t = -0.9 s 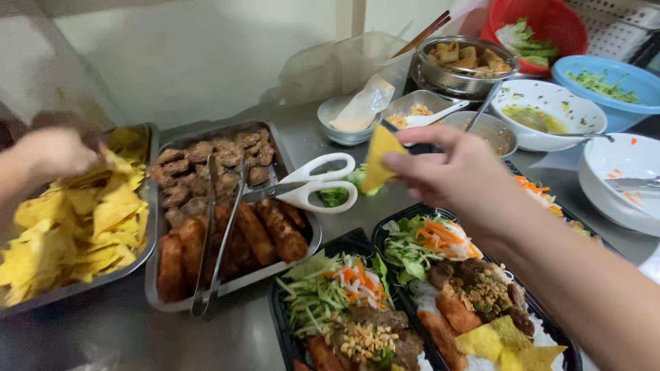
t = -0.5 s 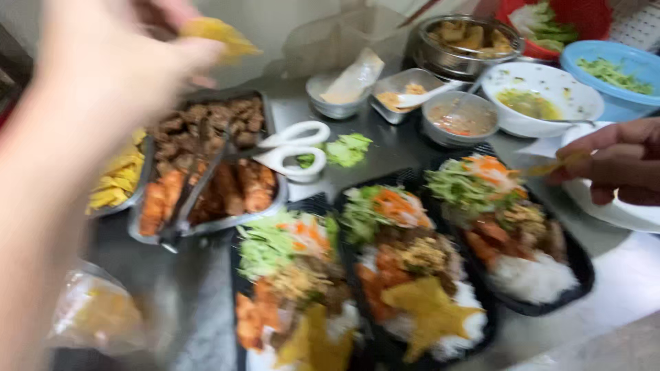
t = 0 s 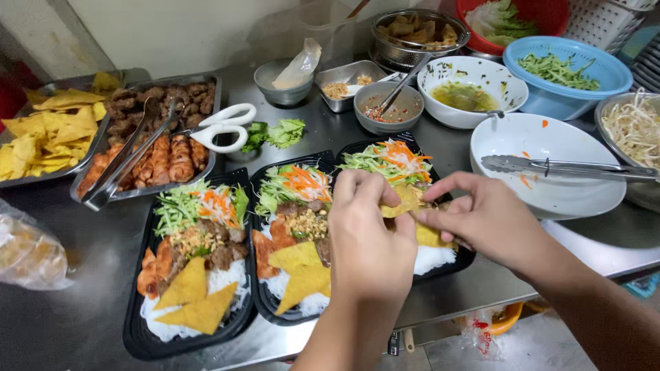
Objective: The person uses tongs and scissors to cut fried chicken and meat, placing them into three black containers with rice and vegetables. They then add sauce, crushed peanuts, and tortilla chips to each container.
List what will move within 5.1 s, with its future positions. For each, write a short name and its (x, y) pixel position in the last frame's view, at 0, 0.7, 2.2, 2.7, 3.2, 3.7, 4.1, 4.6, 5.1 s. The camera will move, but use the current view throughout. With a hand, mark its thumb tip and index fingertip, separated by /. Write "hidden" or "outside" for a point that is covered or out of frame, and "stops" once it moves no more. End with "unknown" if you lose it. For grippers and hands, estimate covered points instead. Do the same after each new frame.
yellow tortilla chip: (404, 201) (432, 219) hidden hidden hidden hidden hidden hidden hidden
knotted plastic bag with sauce cup: (26, 249) (26, 249) (26, 249) (39, 243) (17, 246) outside stops
left hand: (398, 216)/(387, 204) (420, 258)/(406, 235) outside outside/(51, 231) outside outside/(22, 148) outside outside outside
right hand: (426, 213)/(428, 208) (440, 231)/(449, 229) (103, 250)/(142, 209) (6, 273)/(44, 244) (33, 238)/(67, 193) (110, 163)/(122, 127) outside outside outside

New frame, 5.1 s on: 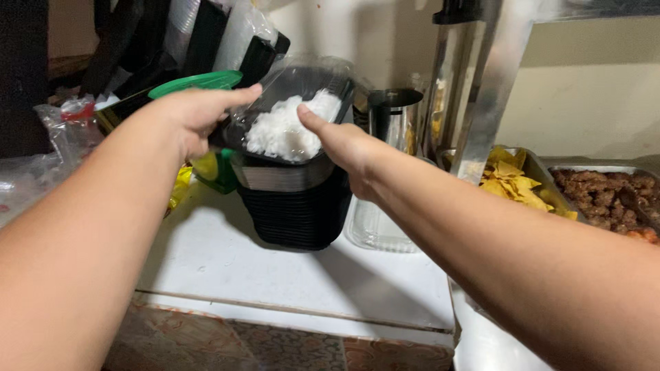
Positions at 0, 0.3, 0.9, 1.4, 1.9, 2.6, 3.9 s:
black container with white noodles: (289, 115) (255, 76) (207, 236) (193, 275) hidden hidden hidden
clear plastic lid: (384, 222) (384, 222) (399, 175) (606, 213) outside hidden hidden
clear plastic lid: hidden hidden hidden (591, 200) outside outside outside
left hand: (263, 85)/(259, 110) (220, 58)/(238, 76) (182, 230)/(167, 228) (431, 265)/(471, 270) outside unknown
right hand: (297, 106)/(315, 134) (281, 48)/(287, 80) (396, 208)/(401, 209) outside outside outside outside

